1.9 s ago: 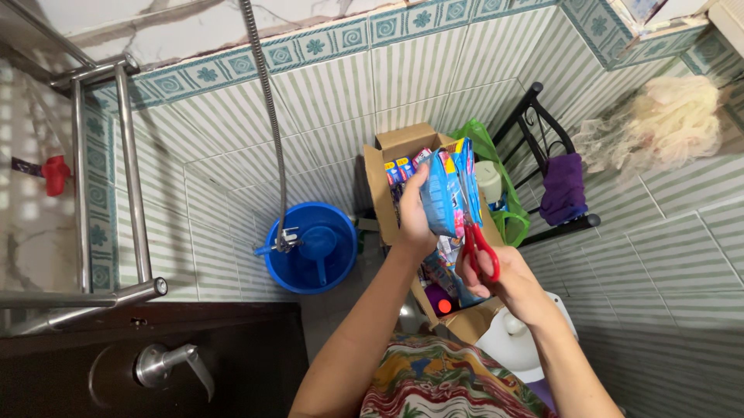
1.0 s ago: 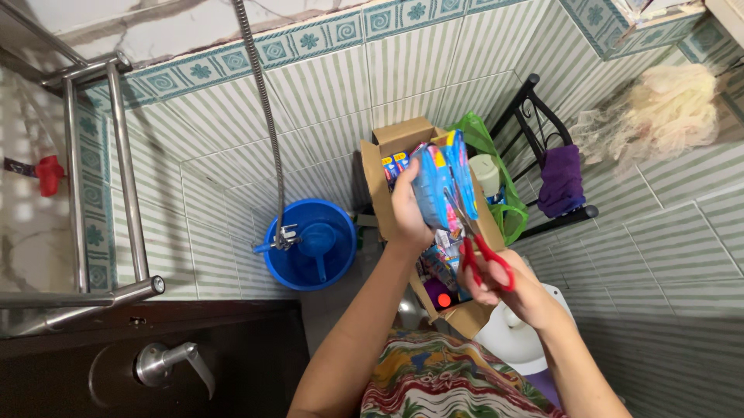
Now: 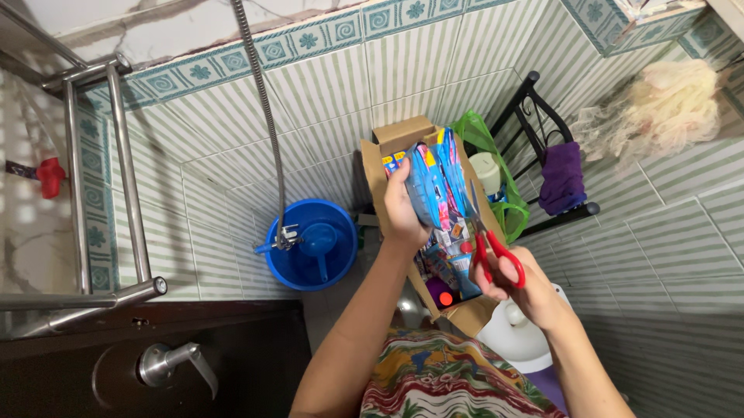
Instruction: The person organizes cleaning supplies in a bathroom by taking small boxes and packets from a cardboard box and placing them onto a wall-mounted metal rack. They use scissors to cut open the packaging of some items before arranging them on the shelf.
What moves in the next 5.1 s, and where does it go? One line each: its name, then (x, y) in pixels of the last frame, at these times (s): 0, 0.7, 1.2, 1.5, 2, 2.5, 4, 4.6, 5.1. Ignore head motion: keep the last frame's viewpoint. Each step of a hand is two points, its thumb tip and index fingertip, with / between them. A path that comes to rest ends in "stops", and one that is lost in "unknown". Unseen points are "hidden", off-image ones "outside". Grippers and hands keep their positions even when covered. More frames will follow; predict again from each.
red-handled scissors: (486, 237) (476, 233) (476, 234) (480, 232) (492, 230) (462, 248) (508, 354) hidden hidden
bunch of blue Downy sachets: (438, 182) (442, 186) (437, 186) (440, 189) (434, 189) (402, 173) (349, 182) hidden hidden
left hand: (402, 162)/(428, 149) (409, 165)/(433, 155) (407, 167)/(431, 154) (410, 168)/(434, 157) (399, 174)/(423, 158) (377, 159)/(388, 148) (355, 246)/(250, 182) unknown
right hand: (507, 260)/(498, 293) (487, 254)/(476, 276) (485, 257)/(495, 275) (486, 249)/(488, 280) (501, 250)/(482, 278) (461, 253)/(465, 254) (374, 180)/(336, 138) unknown

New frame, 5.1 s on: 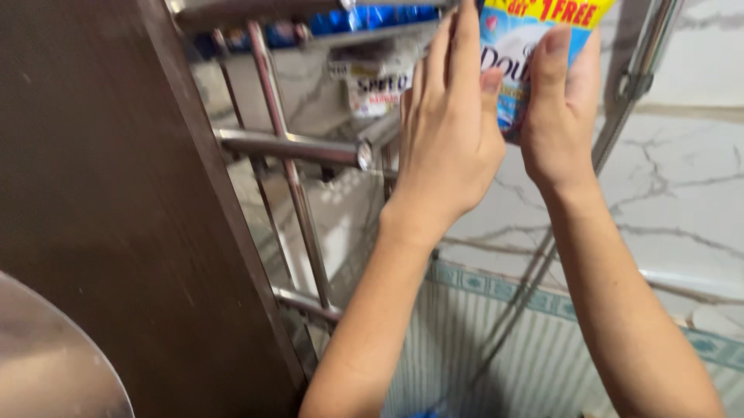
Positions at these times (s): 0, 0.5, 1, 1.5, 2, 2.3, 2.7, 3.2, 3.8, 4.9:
bunch of blue Downy sachets: (529, 58) outside outside outside outside outside outside outside outside hidden
left hand: (495, 74)/(463, 11) outside outside outside outside outside outside outside unknown
right hand: (562, 38)/(544, 10) outside outside outside outside outside outside outside outside outside

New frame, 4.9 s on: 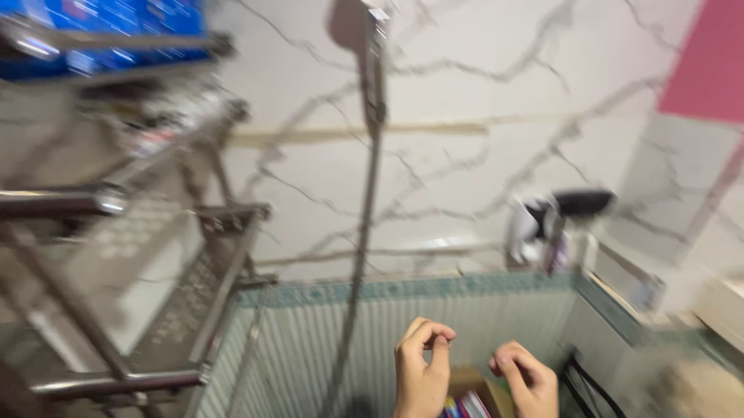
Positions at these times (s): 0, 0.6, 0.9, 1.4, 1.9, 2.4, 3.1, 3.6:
pink and yellow Pantene sachet pack: (473, 406) (473, 406) (473, 406) (473, 406) (500, 403) (499, 403) (476, 372) (474, 377)
left hand: (441, 335)/(448, 335) outside outside outside outside outside/(490, 412) (433, 398)/(438, 396) outside/(453, 405)
right hand: (502, 356)/(498, 364) outside outside outside outside outside outside outside

